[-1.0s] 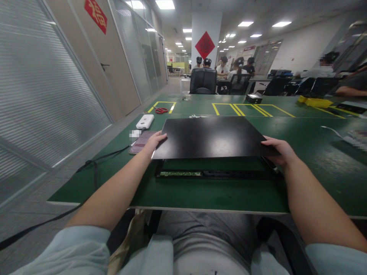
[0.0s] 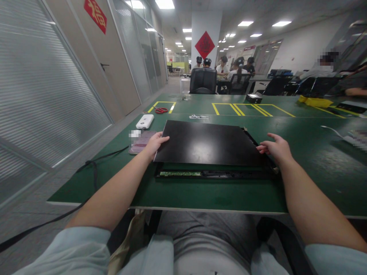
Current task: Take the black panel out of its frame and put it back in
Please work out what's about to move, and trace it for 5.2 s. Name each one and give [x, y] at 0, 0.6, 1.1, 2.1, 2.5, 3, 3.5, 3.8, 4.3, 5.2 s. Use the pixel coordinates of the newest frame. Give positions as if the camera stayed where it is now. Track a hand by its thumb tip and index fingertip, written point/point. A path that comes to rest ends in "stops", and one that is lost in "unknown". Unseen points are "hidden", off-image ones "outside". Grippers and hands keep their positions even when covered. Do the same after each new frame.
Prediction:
left hand: [171, 139]/[168, 134] [171, 140]/[171, 135] [168, 141]/[169, 136] [174, 142]/[171, 135] [175, 141]/[171, 135] [174, 140]/[169, 135] [174, 141]/[169, 136] [176, 140]/[170, 136] [175, 139]/[170, 136] [174, 147]/[171, 145]
right hand: [260, 144]/[265, 133] [262, 144]/[266, 135] [263, 144]/[266, 135] [265, 146]/[261, 143] [258, 150]/[254, 148] [261, 153]/[254, 148] stops

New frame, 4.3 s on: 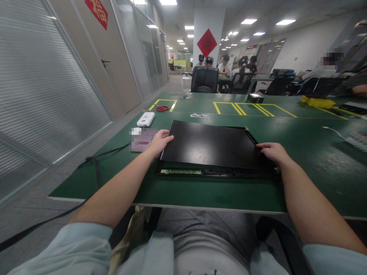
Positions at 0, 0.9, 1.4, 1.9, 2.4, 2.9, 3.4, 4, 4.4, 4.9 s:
left hand: [176, 137]/[171, 134] [175, 145]/[172, 143] [175, 145]/[172, 143] [174, 145]/[172, 142] stops

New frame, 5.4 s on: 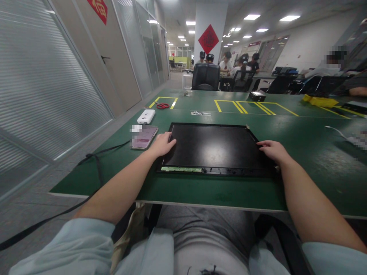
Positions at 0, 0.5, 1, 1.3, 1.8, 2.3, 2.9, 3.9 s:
left hand: [175, 141]/[173, 134] [169, 141]/[173, 130] [170, 136]/[168, 127] [171, 134]/[167, 126] [174, 135]/[168, 128] [175, 133]/[173, 130] [177, 137]/[176, 131] [177, 138]/[175, 130]
right hand: [260, 149]/[255, 146] [259, 149]/[256, 146] [259, 149]/[256, 146] [259, 149]/[256, 146] [259, 149]/[256, 146] [259, 149]/[256, 146] [259, 149]/[257, 146] [260, 142]/[261, 140]

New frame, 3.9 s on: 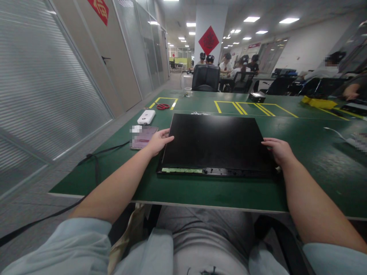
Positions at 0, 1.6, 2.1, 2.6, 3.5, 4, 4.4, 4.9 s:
black flat panel: [214, 141] hidden hidden [284, 133] hidden hidden hidden [285, 133]
left hand: [177, 139]/[175, 130] [178, 139]/[175, 131] [176, 137]/[173, 130] [177, 146]/[177, 137] [177, 147]/[177, 141] stops

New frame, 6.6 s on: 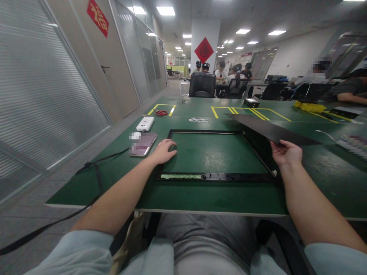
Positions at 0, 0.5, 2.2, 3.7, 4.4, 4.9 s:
black flat panel: [271, 129] [227, 128] [209, 145] [210, 149] stops
left hand: [176, 152]/[176, 146] [168, 133]/[171, 134] [169, 142]/[165, 136] [176, 147]/[173, 144] [175, 143]/[171, 146] [175, 144]/[170, 146]
right hand: [279, 143]/[284, 139] [280, 142]/[279, 134] [261, 147]/[258, 145] [263, 150]/[259, 145] [260, 150]/[255, 148] [258, 152]/[254, 151]

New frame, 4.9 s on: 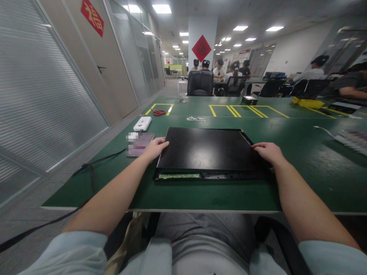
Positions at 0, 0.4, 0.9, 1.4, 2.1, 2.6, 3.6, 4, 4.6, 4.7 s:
left hand: [172, 143]/[168, 145] [171, 144]/[168, 148] [168, 136]/[170, 132] [167, 140]/[171, 133] [168, 145]/[172, 139] [173, 145]/[172, 140] [173, 150]/[170, 146] stops

